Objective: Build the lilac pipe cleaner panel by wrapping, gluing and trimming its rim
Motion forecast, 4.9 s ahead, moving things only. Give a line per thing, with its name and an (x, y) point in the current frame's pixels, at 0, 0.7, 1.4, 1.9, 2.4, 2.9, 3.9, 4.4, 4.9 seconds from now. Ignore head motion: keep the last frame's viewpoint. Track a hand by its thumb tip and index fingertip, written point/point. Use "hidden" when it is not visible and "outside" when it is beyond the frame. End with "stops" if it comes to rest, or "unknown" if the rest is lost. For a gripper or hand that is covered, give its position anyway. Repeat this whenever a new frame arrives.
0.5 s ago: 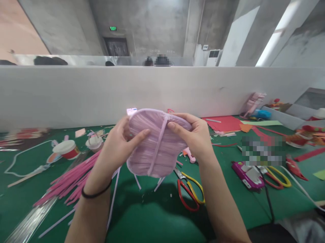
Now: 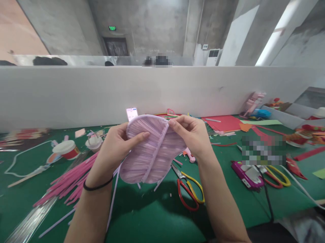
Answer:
lilac pipe cleaner panel: (154, 150) (154, 151) (151, 162) (148, 165) (149, 163) (151, 152) (150, 154) (150, 154) (149, 151)
left hand: (151, 133)/(149, 130) (155, 135)/(154, 131) (151, 141)/(157, 129) (147, 142)/(157, 138) (149, 140)/(158, 134) (151, 129)/(148, 118) (153, 131)/(149, 120) (153, 130)/(148, 120) (148, 125)/(144, 118)
right hand: (167, 122)/(168, 126) (166, 125)/(166, 127) (161, 136)/(160, 138) (159, 138)/(155, 139) (161, 136)/(156, 132) (167, 118)/(168, 123) (171, 129)/(162, 128) (172, 128)/(164, 128) (162, 127)/(156, 121)

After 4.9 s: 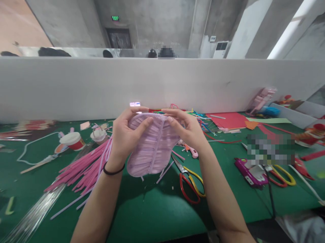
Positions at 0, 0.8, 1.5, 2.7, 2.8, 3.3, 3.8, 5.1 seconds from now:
lilac pipe cleaner panel: (153, 144) (152, 149) (161, 134) (140, 150) (137, 148) (152, 155) (152, 166) (148, 157)
left hand: (153, 119)/(148, 111) (156, 120)/(150, 111) (164, 142)/(162, 133) (134, 147)/(138, 145) (129, 146)/(134, 142) (141, 150)/(146, 159) (126, 157)/(120, 160) (138, 154)/(138, 151)
right hand: (167, 121)/(161, 115) (158, 128)/(160, 125) (174, 112)/(173, 116) (160, 145)/(164, 148) (164, 144)/(166, 152) (161, 150)/(164, 145) (160, 159)/(163, 153) (168, 143)/(156, 148)

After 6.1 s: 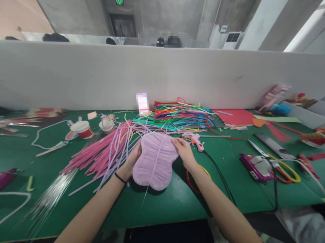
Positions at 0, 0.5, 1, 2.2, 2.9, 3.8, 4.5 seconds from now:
lilac pipe cleaner panel: (155, 160) (154, 154) (146, 136) (149, 148) (158, 164) (163, 170) (163, 170)
pink hot glue gun: (194, 140) (194, 140) (194, 140) (195, 135) (186, 135) stops
left hand: (146, 140)/(155, 142) (143, 141)/(155, 143) (131, 138)/(138, 130) (128, 139)/(150, 137) (157, 155)/(157, 147) (163, 160)/(160, 148) (163, 160)/(160, 147)
right hand: (171, 139)/(170, 142) (175, 136)/(177, 143) (166, 142)/(168, 147) (193, 140)/(201, 139) (182, 141)/(189, 139) (186, 142)/(189, 145) (186, 142)/(190, 146)

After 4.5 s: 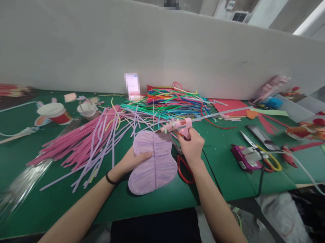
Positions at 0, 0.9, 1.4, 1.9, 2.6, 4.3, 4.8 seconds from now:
lilac pipe cleaner panel: (153, 162) (153, 162) (152, 161) (151, 160) (149, 158) (140, 136) (140, 140)
pink hot glue gun: (179, 126) (183, 125) (185, 124) (185, 124) (186, 124) (184, 133) (182, 138)
left hand: (153, 152)/(150, 136) (152, 152)/(149, 137) (152, 151)/(149, 138) (151, 149)/(146, 137) (149, 147)/(145, 137) (139, 140)/(134, 132) (144, 146)/(140, 139)
right hand: (179, 132)/(183, 137) (183, 130)/(185, 133) (186, 129)/(188, 134) (186, 130)/(189, 135) (187, 130)/(190, 136) (169, 139)/(170, 139) (167, 142)/(164, 140)

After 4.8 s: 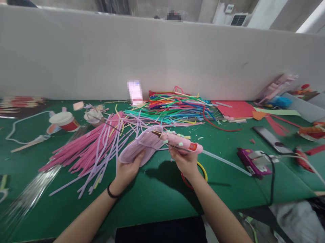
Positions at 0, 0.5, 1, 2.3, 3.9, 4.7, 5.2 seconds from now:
pink hot glue gun: (182, 143) (183, 142) (183, 140) (181, 137) (180, 137) (176, 138) (178, 135)
left hand: (146, 151)/(142, 144) (145, 151)/(142, 145) (145, 150)/(141, 144) (144, 149)/(140, 140) (141, 148)/(134, 137) unknown
right hand: (168, 147)/(165, 145) (169, 146)/(167, 144) (172, 145)/(168, 140) (173, 143)/(176, 147) (174, 143)/(171, 143) (172, 144)/(173, 144) (171, 140)/(169, 139)

